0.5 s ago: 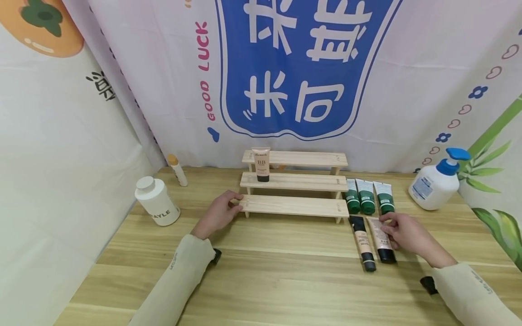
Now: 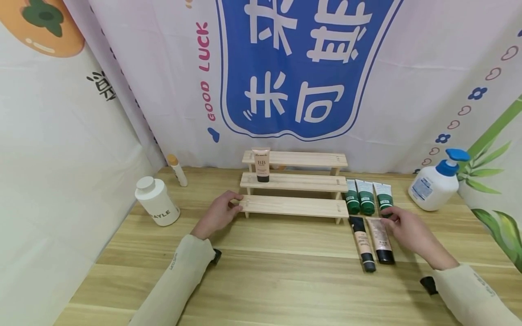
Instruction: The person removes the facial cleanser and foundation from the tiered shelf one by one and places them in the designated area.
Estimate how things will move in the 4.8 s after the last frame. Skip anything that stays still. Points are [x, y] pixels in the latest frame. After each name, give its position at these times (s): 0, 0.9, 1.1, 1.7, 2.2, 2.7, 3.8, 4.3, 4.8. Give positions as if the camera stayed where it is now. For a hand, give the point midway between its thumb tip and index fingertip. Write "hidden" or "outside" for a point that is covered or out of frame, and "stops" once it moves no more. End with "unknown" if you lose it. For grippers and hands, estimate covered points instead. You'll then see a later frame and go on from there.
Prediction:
beige BB cream tube with black cap: [262, 165] [262, 165] [262, 165] [262, 165] [262, 165] [262, 166] [314, 165] [353, 172] [392, 205]
right hand: [373, 217] [339, 184] [327, 174] [281, 164] [256, 154] [255, 155] [312, 151] [352, 155] [386, 186]

